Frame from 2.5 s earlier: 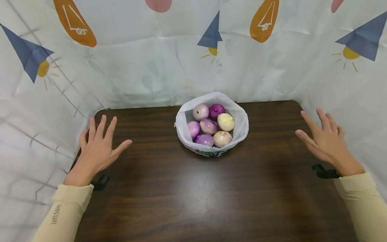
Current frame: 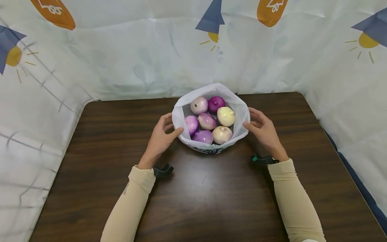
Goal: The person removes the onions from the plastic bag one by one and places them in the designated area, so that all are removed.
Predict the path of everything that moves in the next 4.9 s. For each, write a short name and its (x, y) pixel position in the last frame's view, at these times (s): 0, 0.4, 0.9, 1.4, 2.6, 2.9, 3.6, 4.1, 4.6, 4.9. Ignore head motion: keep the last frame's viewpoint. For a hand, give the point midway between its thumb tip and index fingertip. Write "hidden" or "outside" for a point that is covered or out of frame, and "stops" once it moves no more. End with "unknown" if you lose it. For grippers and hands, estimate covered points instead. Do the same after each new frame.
white plastic bag: (211, 120) (210, 119) (209, 121) (204, 125) (199, 145) stops
pale yellow onion: (226, 116) (226, 116) (226, 116) (226, 116) (226, 116) (226, 116) (226, 116) (226, 116) (226, 116) (216, 140)
left hand: (172, 121) (169, 121) (167, 123) (159, 128) (153, 154) (150, 149) (156, 131) (158, 133) stops
right hand: (241, 116) (241, 115) (239, 117) (236, 123) (234, 145) (238, 139) (229, 121) (219, 127) (214, 134) (213, 136)

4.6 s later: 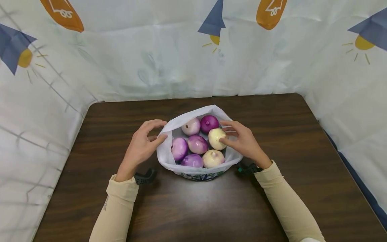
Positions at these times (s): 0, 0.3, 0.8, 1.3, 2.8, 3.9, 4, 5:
pale yellow onion: (218, 138) (218, 138) (217, 140) (218, 139) (230, 128) (254, 120) (255, 120) (262, 123)
right hand: (215, 133) (214, 135) (212, 141) (213, 140) (228, 129) (254, 119) (255, 120) (261, 122)

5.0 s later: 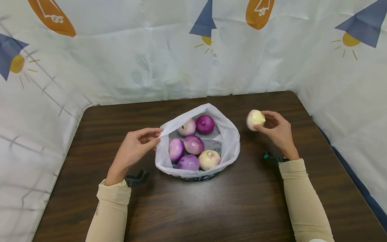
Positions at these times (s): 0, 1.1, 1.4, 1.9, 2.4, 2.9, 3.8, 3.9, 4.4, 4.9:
pale yellow onion: (256, 120) (248, 125) stops
right hand: (255, 120) (251, 124) (253, 123) (250, 122) (236, 127) (224, 135) (205, 154) (205, 156) (207, 160) (205, 164)

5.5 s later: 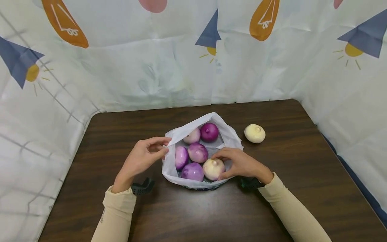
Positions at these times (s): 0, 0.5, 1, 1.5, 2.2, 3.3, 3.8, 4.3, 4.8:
cream onion with purple base: (213, 169) (215, 167) (218, 163) (222, 157) (232, 147) (254, 131) (266, 125) (272, 122) (278, 121)
right hand: (209, 171) (211, 170) (214, 167) (219, 162) (229, 151) (255, 134) (266, 127) (273, 124) (278, 123)

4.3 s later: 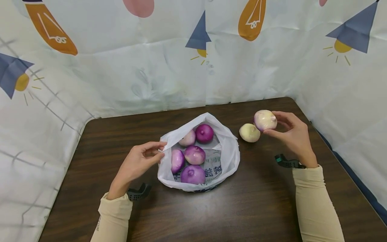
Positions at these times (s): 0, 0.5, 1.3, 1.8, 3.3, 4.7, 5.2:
cream onion with purple base: (265, 121) (271, 119) (270, 125) (269, 128) (265, 129) stops
right hand: (266, 123) (272, 121) (269, 126) (267, 128) (271, 127) (240, 131) (217, 144)

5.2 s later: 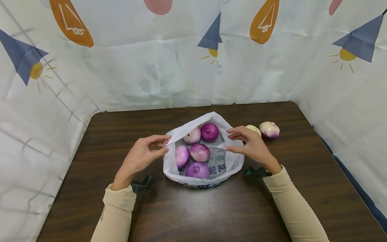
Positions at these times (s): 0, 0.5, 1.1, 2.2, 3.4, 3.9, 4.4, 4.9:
light purple onion: (197, 171) (197, 171) (197, 171) (195, 174) (195, 172) (200, 166) (212, 156) (230, 143)
right hand: (223, 142) (206, 156) (197, 169) (192, 178) (193, 176) (200, 170) (214, 160) (232, 149)

